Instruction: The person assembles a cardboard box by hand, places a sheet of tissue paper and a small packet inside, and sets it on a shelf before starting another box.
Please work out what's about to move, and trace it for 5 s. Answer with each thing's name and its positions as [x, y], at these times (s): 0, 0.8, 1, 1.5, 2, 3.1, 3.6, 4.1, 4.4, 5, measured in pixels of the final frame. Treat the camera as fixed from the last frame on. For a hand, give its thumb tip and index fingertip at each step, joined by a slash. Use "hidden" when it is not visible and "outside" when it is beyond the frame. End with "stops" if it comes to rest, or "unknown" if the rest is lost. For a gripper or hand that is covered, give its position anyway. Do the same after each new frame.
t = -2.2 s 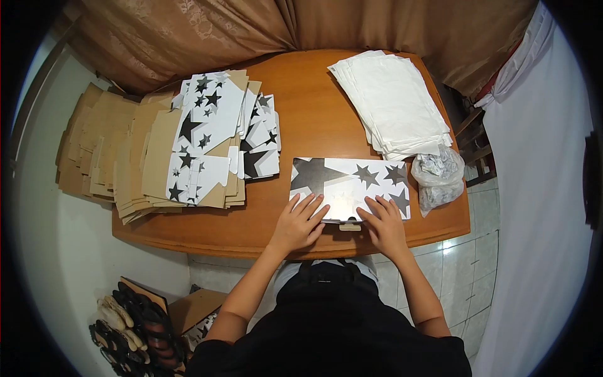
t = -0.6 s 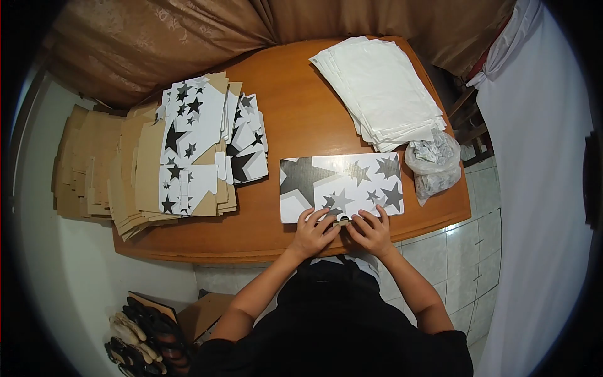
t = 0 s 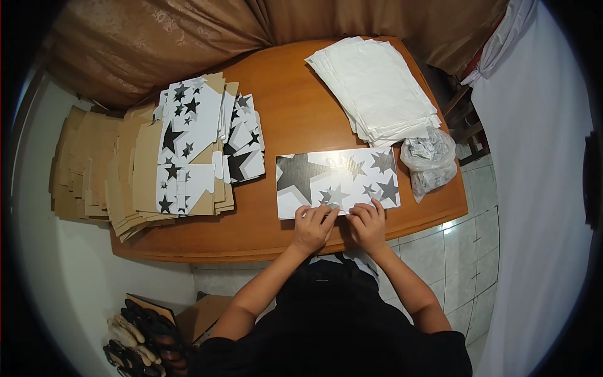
star-patterned cardboard shoe box: [337, 182] [334, 182] [335, 176] [337, 170] [386, 208] outside hidden hidden hidden hidden
left hand: [334, 219]/[335, 210] [333, 212]/[334, 203] [305, 189]/[309, 177] [322, 249]/[309, 209] [351, 238]/[329, 211] outside unknown
right hand: [349, 220]/[350, 216] [373, 161]/[373, 156] [375, 183]/[378, 179] [369, 206]/[372, 185] [403, 202]/[403, 167] outside unknown

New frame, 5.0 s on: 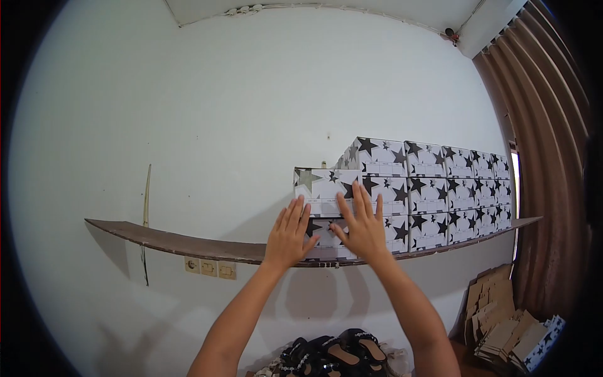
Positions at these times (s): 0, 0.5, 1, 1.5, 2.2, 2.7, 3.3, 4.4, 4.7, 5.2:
left hand: [317, 235]/[306, 204] [317, 239]/[306, 213] [345, 255]/[334, 234] [473, 374]/[472, 373] unknown
right hand: [331, 226]/[339, 194] [328, 233]/[336, 209] [356, 248]/[367, 223] [480, 367]/[482, 368] unknown

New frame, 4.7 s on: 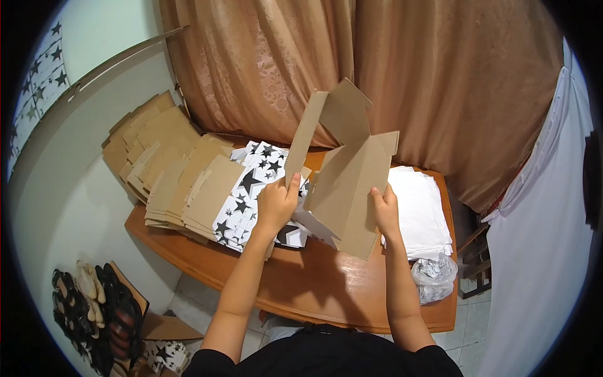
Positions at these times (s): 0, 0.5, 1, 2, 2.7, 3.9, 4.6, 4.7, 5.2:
star-patterned cardboard shoe box: [341, 179] [363, 242] [359, 252] [358, 249] [353, 256] [355, 255] stops
left hand: [297, 174]/[293, 188] [333, 251]/[333, 262] [345, 283]/[332, 257] [351, 222]/[355, 196] [336, 233]/[348, 205] [341, 291]/[345, 274] [344, 286]/[346, 274] [345, 286]/[347, 273] [355, 274]/[358, 254]
right hand: [375, 188]/[373, 178] [399, 236]/[399, 233] [391, 240]/[392, 235] [386, 241]/[389, 235] [355, 262]/[372, 241] [357, 257]/[373, 243] stops

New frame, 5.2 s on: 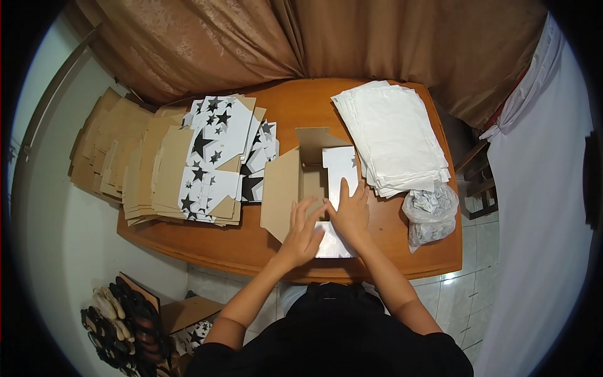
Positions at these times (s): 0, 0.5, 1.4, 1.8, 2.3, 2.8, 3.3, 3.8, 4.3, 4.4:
star-patterned cardboard shoe box: [323, 200] [324, 201] [323, 202] [323, 205] [317, 215] [313, 227] [316, 233] [315, 231] [319, 225] [319, 225]
left hand: [325, 230]/[323, 205] [317, 148]/[325, 135] [314, 179]/[319, 175] [313, 185]/[315, 182] [299, 196]/[303, 191] [300, 208]/[302, 204] [281, 243]/[293, 230] [269, 237]/[270, 229] [293, 249]/[300, 229] [294, 249]/[301, 228]
right hand: [327, 201]/[345, 179] [328, 197]/[342, 175] [328, 197]/[341, 175] [329, 199]/[340, 175] [325, 208]/[332, 183] [319, 216]/[316, 195] [332, 232]/[317, 215] [358, 272]/[354, 257] [330, 257]/[340, 238] [331, 257]/[340, 239]

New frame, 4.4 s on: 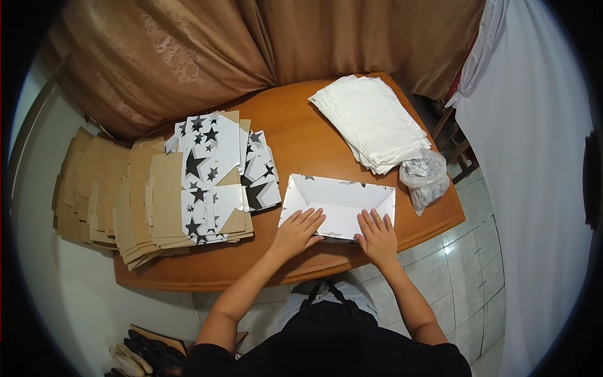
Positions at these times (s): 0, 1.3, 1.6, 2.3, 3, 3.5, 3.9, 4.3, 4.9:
star-patterned cardboard shoe box: [338, 208] [336, 170] [330, 167] [352, 205] [369, 236] [343, 208] [336, 209] [335, 203] [335, 199]
left hand: [321, 238]/[323, 216] [267, 156]/[264, 158] [276, 192]/[265, 180] [342, 229]/[325, 207] [332, 250]/[332, 234] [281, 205]/[266, 195] [287, 218]/[283, 213] [286, 220]/[288, 217] [287, 221]/[283, 213]
right hand: [357, 235]/[360, 215] [412, 170]/[402, 167] [386, 196]/[395, 174] [392, 224]/[398, 212] [389, 199]/[380, 191] [335, 162]/[332, 160] [332, 144]/[330, 140] [318, 243]/[302, 228] [322, 247]/[309, 227]

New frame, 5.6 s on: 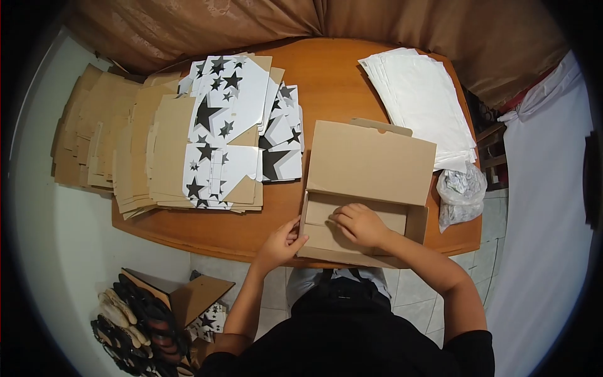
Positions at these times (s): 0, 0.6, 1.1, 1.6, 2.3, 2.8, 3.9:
star-patterned cardboard shoe box: [366, 200] [363, 200] [360, 183] [365, 178] [360, 177] [362, 182] [362, 182]
white tissue paper sheet: [422, 104] [422, 104] [422, 104] [422, 104] [422, 104] [424, 108] [432, 132]
left hand: [303, 233]/[303, 219] [295, 233]/[297, 229] [296, 222]/[298, 222] [387, 256]/[397, 242] [397, 242]/[401, 231] [440, 190]/[438, 179] [449, 137]/[450, 108]
right hand: [340, 229]/[336, 221] [319, 271]/[311, 257] [321, 253]/[316, 245] [417, 250]/[416, 239] [418, 240]/[415, 231] [433, 153]/[432, 145] [471, 125]/[471, 123]

